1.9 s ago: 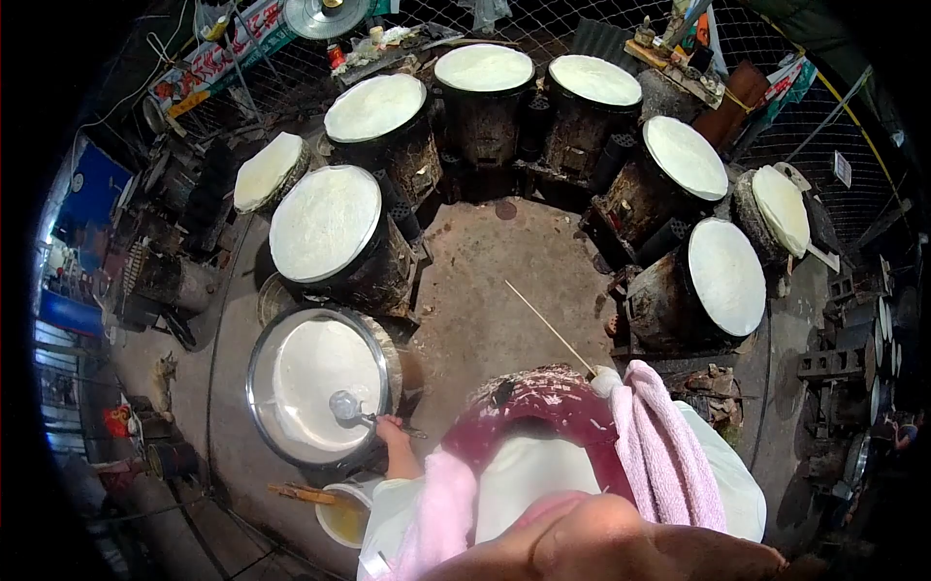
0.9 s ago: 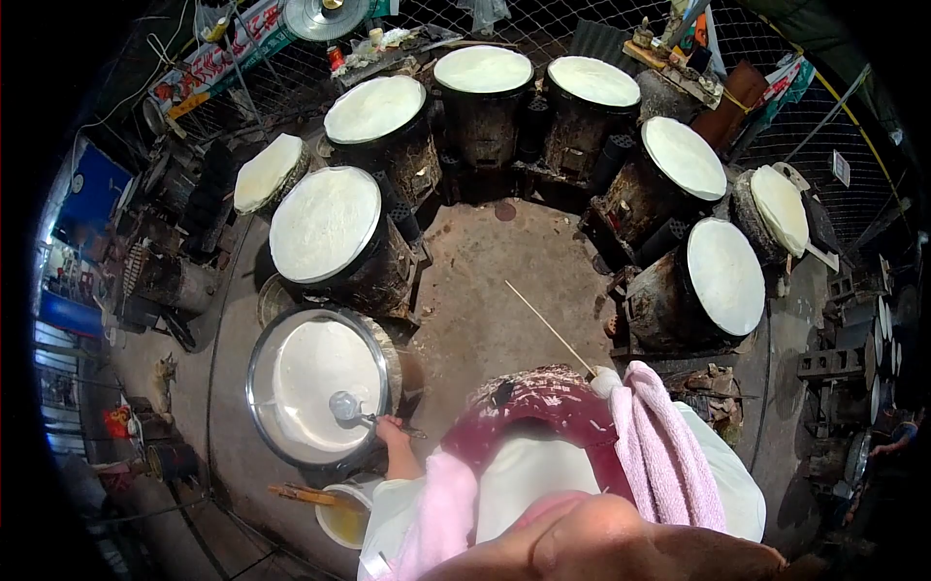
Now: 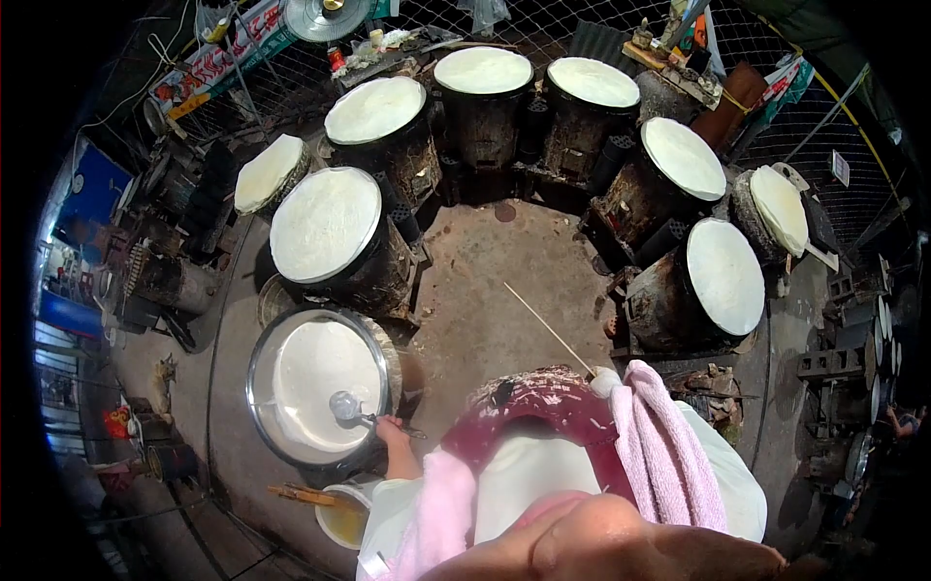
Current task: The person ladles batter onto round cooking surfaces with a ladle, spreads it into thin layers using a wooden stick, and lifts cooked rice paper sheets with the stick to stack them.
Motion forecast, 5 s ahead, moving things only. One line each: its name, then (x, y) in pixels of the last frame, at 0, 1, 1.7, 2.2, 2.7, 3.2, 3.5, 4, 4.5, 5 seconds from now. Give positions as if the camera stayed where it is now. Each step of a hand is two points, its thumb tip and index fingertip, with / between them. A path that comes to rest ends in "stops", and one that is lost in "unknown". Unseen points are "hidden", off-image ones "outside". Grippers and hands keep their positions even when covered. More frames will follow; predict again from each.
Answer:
metal ladle: (370, 418) (369, 419) (352, 410) (349, 369) (344, 361) (370, 408) (381, 413) (339, 420) (256, 414) (335, 374)
long flat wooden stick: (553, 331) (552, 331) (540, 334) (523, 333) (538, 348) (471, 357) (440, 390) (419, 386) (445, 308) (476, 292)
left hand: (376, 415)/(385, 416) (376, 414)/(385, 416) (365, 414)/(373, 418) (358, 378)/(359, 386) (349, 369)/(353, 377) (373, 414)/(384, 422) (382, 416)/(391, 417) (339, 432)/(344, 428) (254, 422)/(261, 417) (329, 389)/(348, 395)
right hand: (619, 373)/(617, 380) (616, 375)/(614, 381) (584, 375)/(583, 373) (568, 373)/(566, 361) (573, 394)/(577, 381) (520, 386)/(524, 364) (490, 398)/(486, 383) (497, 392)/(483, 370) (519, 365)/(512, 336) (532, 351)/(532, 322)

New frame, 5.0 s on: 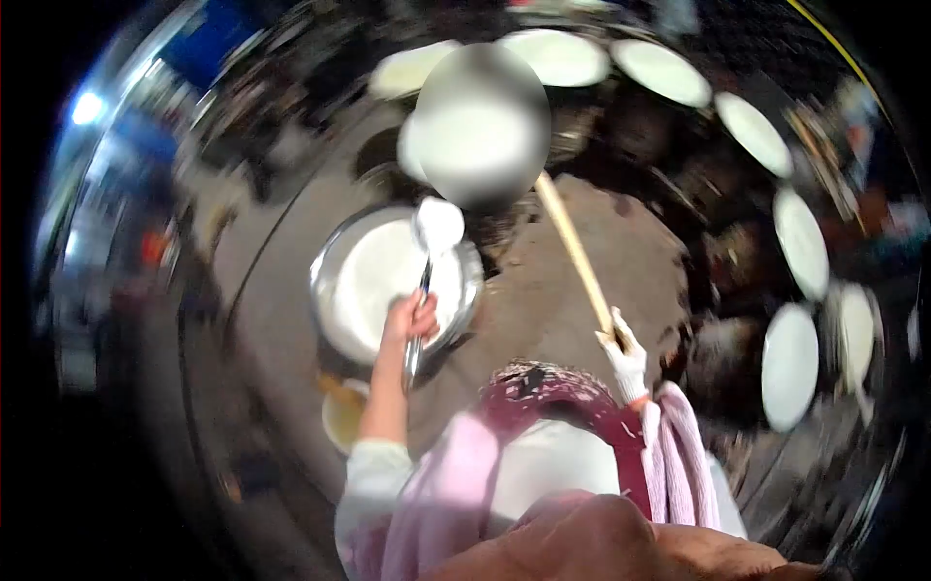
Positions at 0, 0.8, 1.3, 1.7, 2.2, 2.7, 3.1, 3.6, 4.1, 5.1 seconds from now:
metal ladle: (426, 276) (672, 209) (747, 158) (770, 139) (790, 120) (799, 126) (810, 137) (828, 164) (840, 175) (825, 249)
long flat wooden stick: (580, 264) (723, 284) (795, 300) (822, 283) (838, 268) (856, 215) (889, 239) (899, 255) (852, 301) (829, 286)
round rice paper sheet: (801, 244) (801, 244) (801, 244) (801, 244) (794, 246) (805, 234) (828, 266) (856, 336) stops
left hand: (414, 287)/(429, 299) (652, 203)/(665, 221) (736, 146)/(746, 160) (762, 129)/(766, 140) (783, 110)/(786, 119) (792, 117)/(796, 126) (804, 130)/(807, 139) (824, 155)/(826, 165) (837, 166)/(838, 177) (814, 238)/(818, 237)
right hand: (603, 339)/(615, 314) (710, 326)/(718, 322) (776, 307)/(776, 306) (811, 273)/(807, 284) (821, 264)/(824, 278) (841, 216)/(844, 224) (879, 233)/(881, 238) (907, 281)/(908, 274) (856, 321)/(858, 318) (816, 292)/(819, 305)

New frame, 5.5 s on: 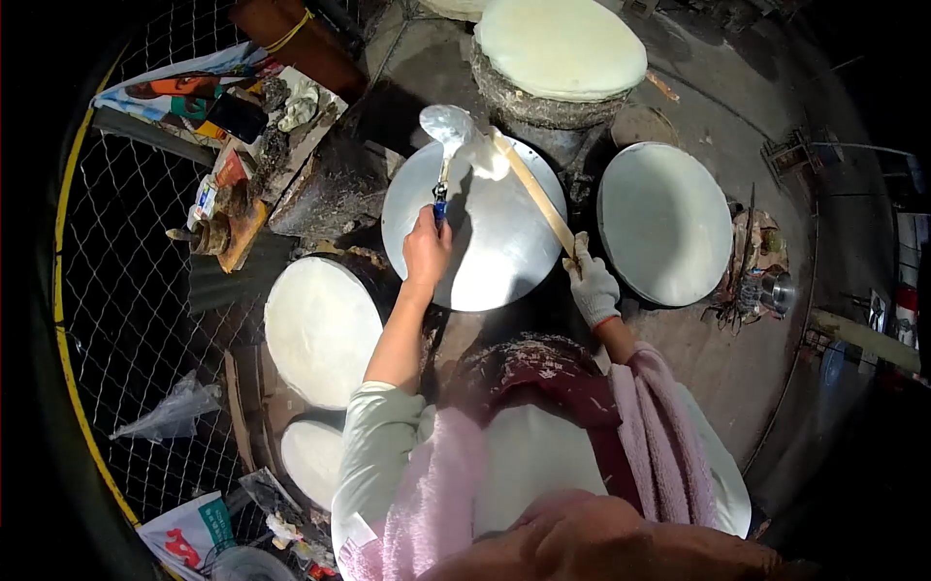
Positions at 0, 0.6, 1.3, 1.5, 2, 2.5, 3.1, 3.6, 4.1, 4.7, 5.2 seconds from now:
metal ladle: (441, 186) (390, 229) (357, 321) (365, 328) (379, 335) (387, 351) (392, 358) (397, 341) (436, 339) (382, 380) (384, 426)
long flat wooden stick: (544, 205) (509, 205) (519, 183) (470, 215) (477, 225) (486, 193) (470, 216) (491, 237) (496, 246) (444, 316) (475, 282)
left hand: (444, 223)/(433, 214) (402, 264)/(401, 266) (379, 344)/(384, 341) (387, 350)/(392, 349) (401, 352)/(407, 353) (411, 361)/(419, 364) (417, 371)/(424, 377) (419, 354)/(421, 362) (452, 367)/(443, 371) (409, 404)/(412, 397) (408, 440)/(413, 437)
right hand: (568, 264)/(579, 236) (534, 261)/(536, 247) (551, 236)/(551, 221) (525, 254)/(521, 245) (544, 235)/(538, 223) (547, 200)/(537, 192) (536, 205)/(522, 197) (557, 210)/(539, 203) (564, 227)/(549, 219) (463, 332)/(464, 339) (510, 316)/(517, 319)

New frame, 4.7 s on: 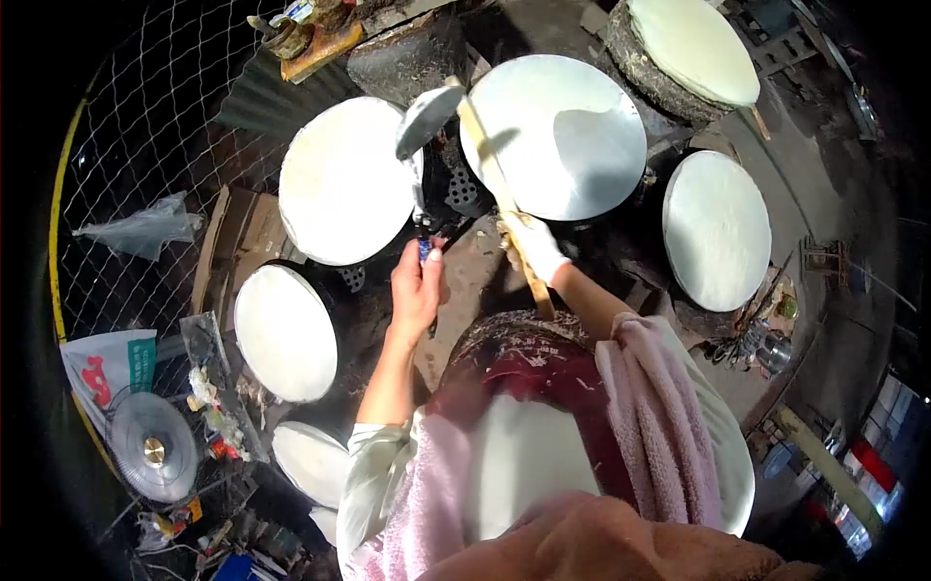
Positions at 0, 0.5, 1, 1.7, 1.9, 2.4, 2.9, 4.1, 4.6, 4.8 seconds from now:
metal ladle: (420, 215) (387, 276) (454, 274) (472, 270) (463, 285) (493, 249) (499, 236) (547, 182) (527, 216) (490, 286)
long flat wooden stick: (500, 196) (542, 182) (562, 191) (619, 110) (625, 94) (625, 169) (663, 178) (595, 186) (618, 168) (593, 174)
left hand: (437, 253)/(442, 250) (407, 304)/(412, 303) (478, 301)/(482, 299) (501, 301)/(502, 299) (493, 314)/(493, 312) (517, 279)/(518, 279) (522, 267)/(523, 267) (554, 186)/(559, 192) (514, 239)/(540, 243) (480, 305)/(502, 306)
right hand: (512, 220)/(508, 229) (561, 230)/(562, 239) (611, 237)/(615, 243) (641, 153)/(654, 137) (635, 110)/(642, 103) (645, 230)/(641, 218) (661, 223)/(659, 212) (605, 253)/(604, 246) (644, 228)/(644, 215) (623, 234)/(623, 220)

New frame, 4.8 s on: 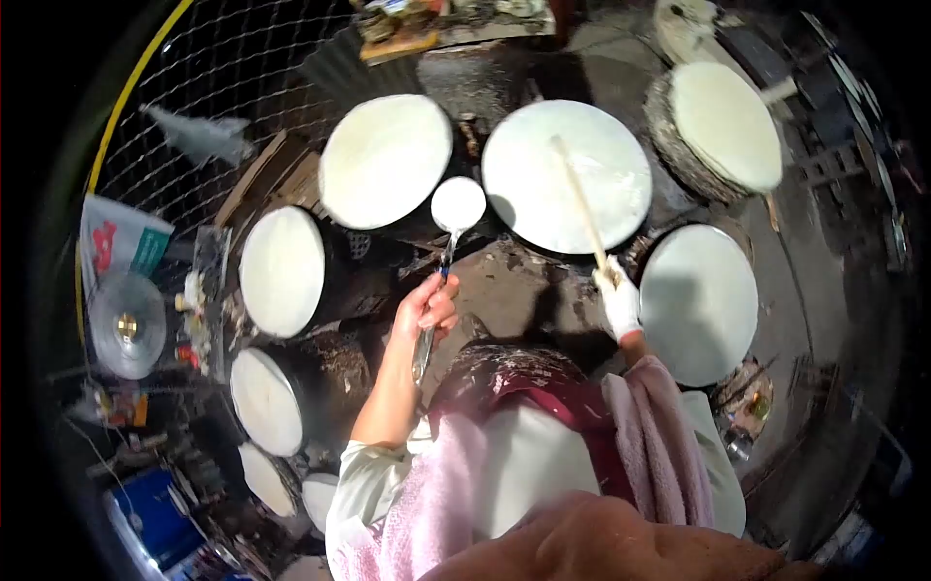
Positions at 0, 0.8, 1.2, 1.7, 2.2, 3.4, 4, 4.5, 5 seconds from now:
metal ladle: (447, 263) (287, 384) (264, 373) (247, 331) (239, 305) (348, 221) (409, 228) (363, 350) outside
long flat wooden stick: (586, 215) (356, 226) (300, 211) (288, 183) (339, 102) (821, 97) (810, 139) (783, 136) (380, 371)
round rice paper sheet: (384, 161) (384, 161) (384, 161) (379, 160) (386, 139) (722, 45) (727, 122) (727, 122) hidden
left hand: (433, 275)/(450, 282) (291, 396)/(300, 392) (268, 390)/(273, 379) (248, 348)/(254, 337) (238, 317)/(247, 312) (334, 242)/(352, 237) (392, 254)/(417, 246) (367, 376)/(381, 364) outside/(426, 578)
right hand: (597, 276)/(604, 266) (398, 266)/(408, 255) (320, 222)/(321, 195) (330, 194)/(328, 179) (356, 149)/(364, 130) (800, 82)/(799, 82) (783, 164)/(792, 169) (758, 160)/(773, 174) (435, 398)/(425, 382)

